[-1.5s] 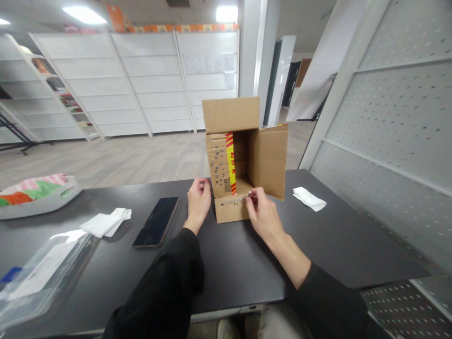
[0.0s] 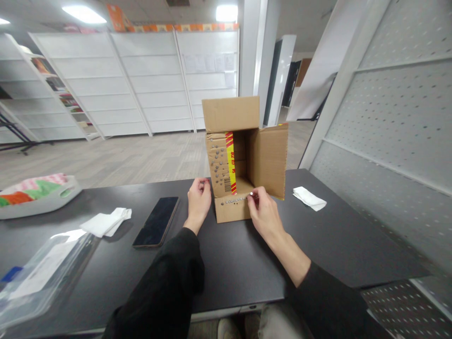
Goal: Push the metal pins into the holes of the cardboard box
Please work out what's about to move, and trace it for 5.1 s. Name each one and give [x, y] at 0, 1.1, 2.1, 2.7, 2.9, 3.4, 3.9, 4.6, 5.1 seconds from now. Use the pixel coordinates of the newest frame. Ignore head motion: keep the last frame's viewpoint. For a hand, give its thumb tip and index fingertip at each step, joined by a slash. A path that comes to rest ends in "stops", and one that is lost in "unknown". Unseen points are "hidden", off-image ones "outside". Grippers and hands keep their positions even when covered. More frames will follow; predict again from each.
right hand: [252, 198]/[251, 199] [253, 195]/[248, 191] [254, 195]/[248, 193] [256, 193]/[253, 192] [256, 194]/[252, 194] [251, 201]/[246, 199] [252, 201]/[247, 200] [237, 209]/[230, 201] [231, 211]/[226, 206]

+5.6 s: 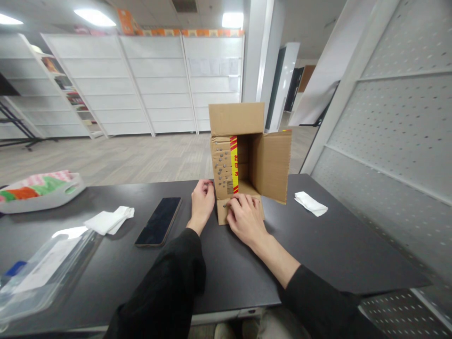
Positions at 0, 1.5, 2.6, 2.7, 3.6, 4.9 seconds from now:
metal pin: [227, 205] [228, 203] [228, 205] [228, 205] [223, 223] [222, 239]
right hand: [232, 210]/[228, 208] [231, 206]/[229, 206] [231, 207]/[229, 208] [231, 206]/[229, 207] [226, 228]/[222, 231] [227, 245]/[224, 247]

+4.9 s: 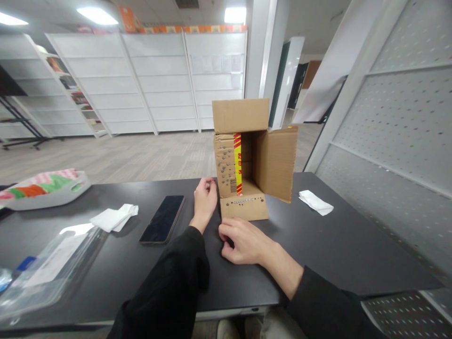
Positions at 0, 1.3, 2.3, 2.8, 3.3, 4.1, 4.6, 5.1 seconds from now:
right hand: [231, 243]/[227, 245] [239, 209]/[235, 197] [241, 209]/[239, 201] [241, 209]/[240, 204] stops

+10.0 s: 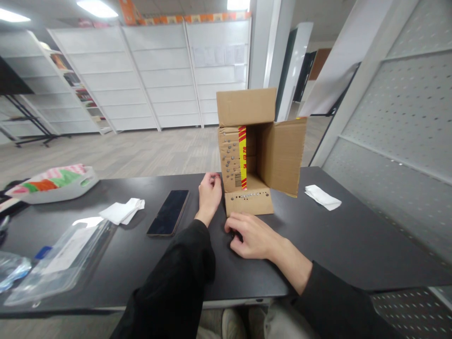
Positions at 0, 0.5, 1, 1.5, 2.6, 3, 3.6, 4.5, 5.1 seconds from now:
right hand: [239, 238]/[229, 237] [238, 239]/[234, 240] [239, 240]/[238, 243] [236, 239]/[234, 236] [239, 236]/[238, 237] [239, 231]/[238, 233] [248, 202]/[244, 196] [245, 198]/[242, 197] [246, 195]/[242, 194]

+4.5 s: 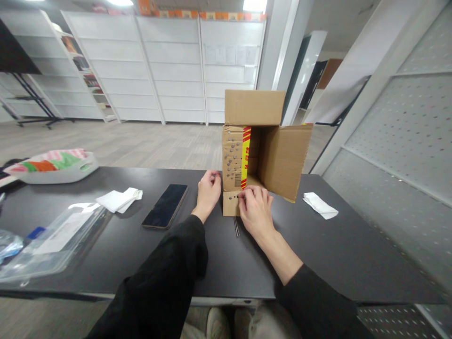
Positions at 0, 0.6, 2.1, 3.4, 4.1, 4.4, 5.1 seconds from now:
metal pin: [240, 195] [242, 193] [241, 213] [240, 227] stops
right hand: [243, 199]/[240, 197] [245, 196]/[241, 194] [238, 215]/[240, 216] [248, 236]/[243, 238] [246, 239]/[237, 236] [244, 239]/[232, 234] [241, 237]/[232, 234]

